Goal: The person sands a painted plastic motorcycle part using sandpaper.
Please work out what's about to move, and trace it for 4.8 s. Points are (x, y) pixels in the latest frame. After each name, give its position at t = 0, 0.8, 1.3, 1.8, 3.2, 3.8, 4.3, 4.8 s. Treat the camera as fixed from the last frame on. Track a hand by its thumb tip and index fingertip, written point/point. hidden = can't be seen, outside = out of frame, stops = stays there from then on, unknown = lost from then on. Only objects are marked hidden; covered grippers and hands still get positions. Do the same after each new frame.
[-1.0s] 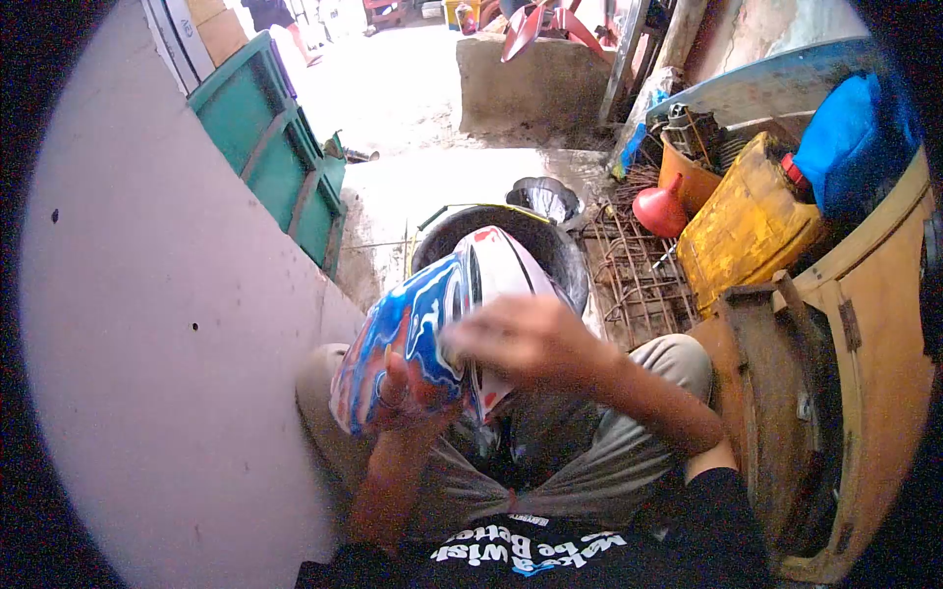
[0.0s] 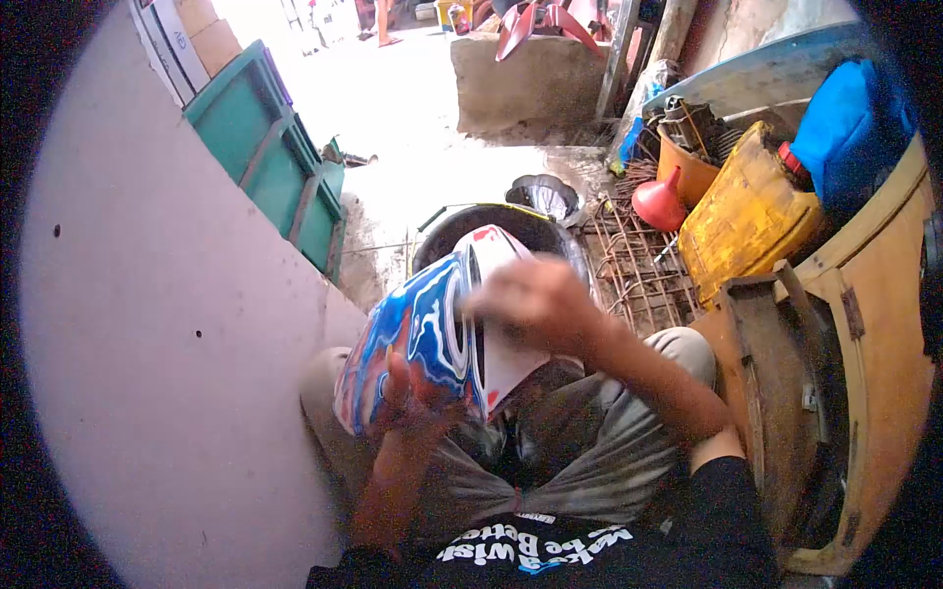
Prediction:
small piece of sandpaper: (471, 312) (438, 380) (503, 263) (452, 344) (468, 316) (463, 327) (476, 299) (457, 363)
right hand: (492, 302)/(477, 286) (478, 341)/(458, 334) (492, 287)/(478, 277) (483, 325)/(466, 318) (490, 318)/(473, 312) (484, 328)/(472, 321) (490, 301)/(483, 294) (488, 330)/(477, 323)

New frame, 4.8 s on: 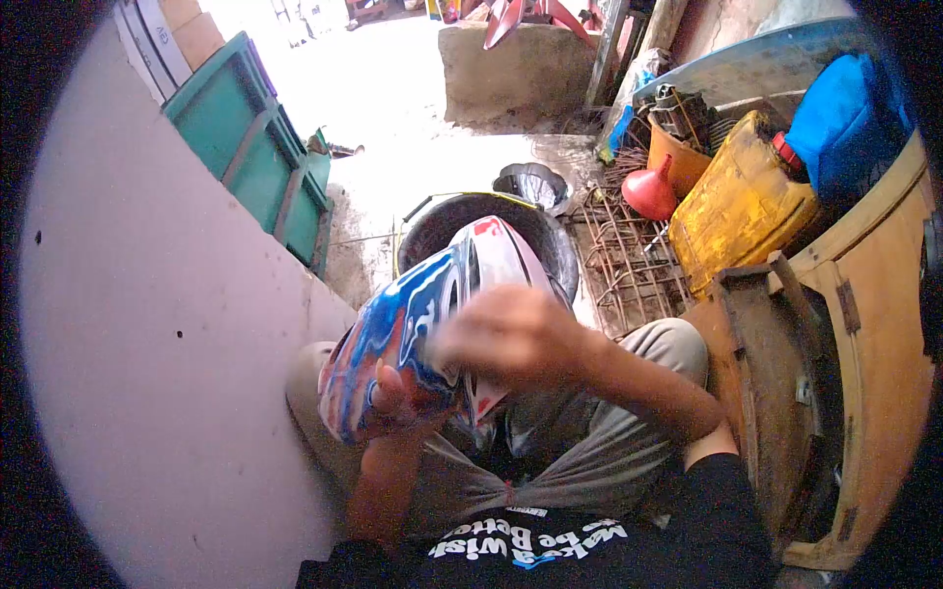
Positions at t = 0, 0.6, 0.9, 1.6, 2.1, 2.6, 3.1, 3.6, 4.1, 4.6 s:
small piece of sandpaper: (441, 358) (455, 321) (456, 320) (476, 240) (447, 317) (468, 273) (505, 237) hidden hidden hidden
right hand: (472, 323)/(461, 316) (476, 317)/(469, 311) (476, 311)/(469, 306) (495, 253)/(476, 246) (484, 298)/(461, 288) (485, 287)/(464, 283) (498, 238)/(503, 235) (502, 276)/(505, 275) stops

